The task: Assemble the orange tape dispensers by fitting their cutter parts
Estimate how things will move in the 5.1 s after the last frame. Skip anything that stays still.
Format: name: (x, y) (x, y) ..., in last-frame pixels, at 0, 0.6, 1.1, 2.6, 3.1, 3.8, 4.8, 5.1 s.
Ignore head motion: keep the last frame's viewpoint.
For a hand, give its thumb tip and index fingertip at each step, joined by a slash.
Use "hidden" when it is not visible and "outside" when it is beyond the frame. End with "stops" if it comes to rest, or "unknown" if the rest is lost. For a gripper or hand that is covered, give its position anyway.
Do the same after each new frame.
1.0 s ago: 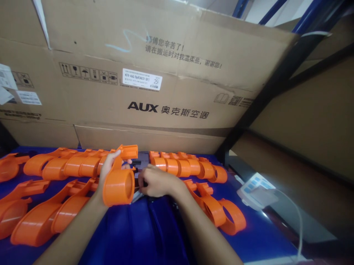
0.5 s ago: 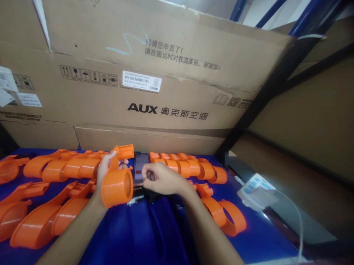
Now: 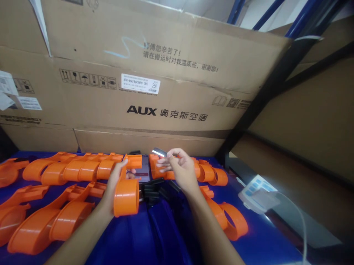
orange tape dispenser body: hidden (135, 195) (135, 198) (134, 193) (139, 200) (137, 195) (143, 206) (144, 209)
serrated metal blade: (159, 152) (157, 157) (159, 159) (153, 156) (147, 159) (142, 156) (147, 162) (148, 163)
black plastic cutter piece: hidden hidden hidden hidden hidden (159, 184) (155, 169) (151, 168)
right hand: (166, 152)/(169, 154) (164, 154)/(166, 156) (165, 158)/(164, 156) (161, 162)/(158, 153) (158, 167)/(153, 162) (165, 188)/(166, 187) (155, 174)/(153, 162) (156, 174)/(151, 162)

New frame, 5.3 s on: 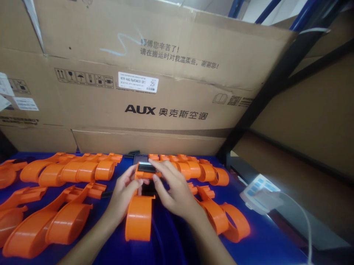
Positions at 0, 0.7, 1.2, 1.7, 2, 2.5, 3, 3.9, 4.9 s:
orange tape dispenser body: (139, 210) (134, 208) (136, 206) (140, 212) (141, 211) (142, 213) (142, 215) (141, 222) (129, 219)
black plastic cutter piece: (147, 169) (140, 164) (141, 165) (143, 169) (140, 168) (142, 169) (143, 171) hidden hidden
small blue side cap: hidden hidden (173, 175) (159, 169) (155, 171) (156, 173) (154, 175) (153, 178) (127, 167)
left hand: (144, 177)/(144, 167) (141, 172)/(139, 167) (141, 171)/(139, 169) (145, 173)/(143, 170) (143, 172)/(141, 169) (145, 173)/(142, 169) (146, 174)/(144, 170) (153, 189)/(152, 166) (131, 165)/(145, 164)
right hand: (157, 175)/(150, 161) (173, 202)/(174, 192) (171, 173)/(169, 171) (159, 169)/(158, 161) (158, 174)/(155, 166) (157, 179)/(159, 182) (155, 180)/(160, 185) (157, 170)/(154, 162) (166, 209)/(159, 201)

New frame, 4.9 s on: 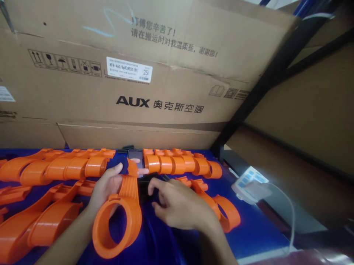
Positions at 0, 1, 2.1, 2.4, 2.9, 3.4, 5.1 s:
orange tape dispenser body: (120, 217) (128, 219) (144, 180) (141, 181) (135, 165) (132, 165) (104, 140)
small blue side cap: (118, 163) (124, 174) (123, 166) (119, 169) hidden hidden hidden
large blue side cover: (157, 196) (146, 175) (149, 167) (147, 170) (139, 178) (137, 177) (115, 131)
left hand: (122, 161)/(138, 159) (126, 173)/(137, 158) (127, 164)/(127, 151) (124, 169)/(120, 147) (126, 168)/(114, 150) (125, 168)/(113, 154) (110, 150)/(107, 147)
right hand: (159, 204)/(152, 197) (152, 164)/(151, 161) (149, 169)/(147, 158) (146, 178)/(145, 153) (141, 188)/(140, 162) (140, 189)/(140, 161) (124, 153)/(125, 147)

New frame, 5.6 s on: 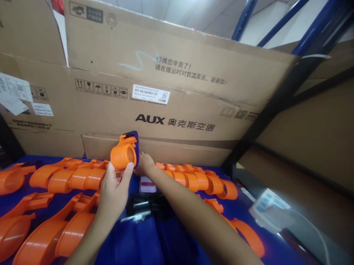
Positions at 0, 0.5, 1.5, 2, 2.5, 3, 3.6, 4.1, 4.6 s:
orange tape dispenser body: (124, 154) (126, 155) (131, 174) (135, 176) stops
orange tape dispenser body: (178, 176) (178, 176) (178, 176) (178, 176) (178, 176) (178, 176) (187, 186) (194, 177) (194, 243)
black plastic cutter piece: hidden hidden (166, 155) (185, 212) (187, 207) (181, 198) (181, 198) (181, 198) hidden
left hand: (130, 164)/(125, 160) (132, 166)/(126, 164) (140, 178)/(128, 163) (142, 178)/(136, 161) (146, 181)/(142, 166) (145, 181)/(143, 167) (145, 182)/(143, 166) (149, 184)/(148, 169) (138, 170)/(148, 167)
right hand: (134, 168)/(133, 160) (137, 164)/(134, 158) (168, 159)/(171, 162) (191, 220)/(183, 213) (193, 215)/(185, 203) (171, 185)/(158, 171) (179, 190)/(170, 166) (184, 180)/(176, 159) (158, 223)/(142, 186)

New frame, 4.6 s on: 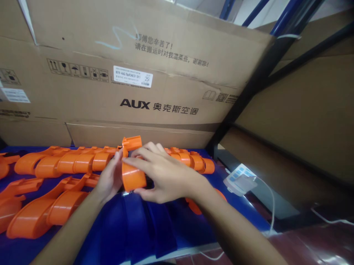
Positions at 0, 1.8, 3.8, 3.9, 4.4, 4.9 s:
orange tape dispenser body: (133, 169) (104, 172) (129, 186) (130, 186) (132, 186) (134, 184)
left hand: (122, 149)/(133, 148) (98, 148)/(117, 157) (131, 157)/(134, 169) (132, 158)/(135, 169) (133, 157)/(134, 169) (132, 157)/(135, 164)
right hand: (138, 189)/(124, 160) (129, 182)/(130, 181) (161, 152)/(163, 152) (161, 152)/(162, 152) (159, 154)/(161, 153) (161, 154)/(158, 149)

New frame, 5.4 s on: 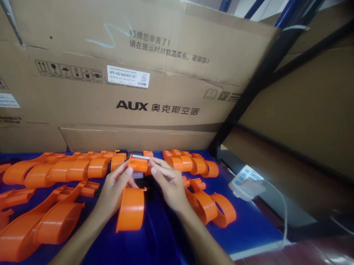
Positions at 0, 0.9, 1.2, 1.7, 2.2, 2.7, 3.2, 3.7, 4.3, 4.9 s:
orange tape dispenser body: (132, 202) (124, 195) (126, 195) (136, 207) (138, 212) (127, 204) (128, 205) (128, 203) (129, 204) (135, 214)
black plastic cutter piece: hidden (167, 180) (169, 163) (148, 166) (145, 167) (130, 160) (130, 161) (130, 160) (131, 161) (136, 168)
serrated metal blade: (141, 157) (131, 152) (133, 153) (141, 158) (142, 161) (131, 155) (133, 155) (132, 155) (133, 156) (137, 163)
small blue side cap: hidden hidden hidden hidden hidden hidden hidden hidden (177, 169) (154, 166)
left hand: (133, 166)/(134, 181) (124, 162)/(128, 180) (125, 162)/(128, 179) (135, 170)/(138, 167) (139, 174)/(141, 167) (132, 169)/(130, 178) (131, 169)/(130, 176) (131, 168)/(129, 173) (132, 169)/(130, 171) (139, 172)/(138, 169)
right hand: (152, 168)/(148, 160) (166, 178)/(170, 178) (163, 163)/(165, 164) (154, 171)/(153, 160) (151, 173)/(148, 162) (165, 165)/(162, 167) (163, 176)/(163, 179) (165, 174)/(165, 177) (170, 169)/(171, 169) (156, 168)/(160, 161)

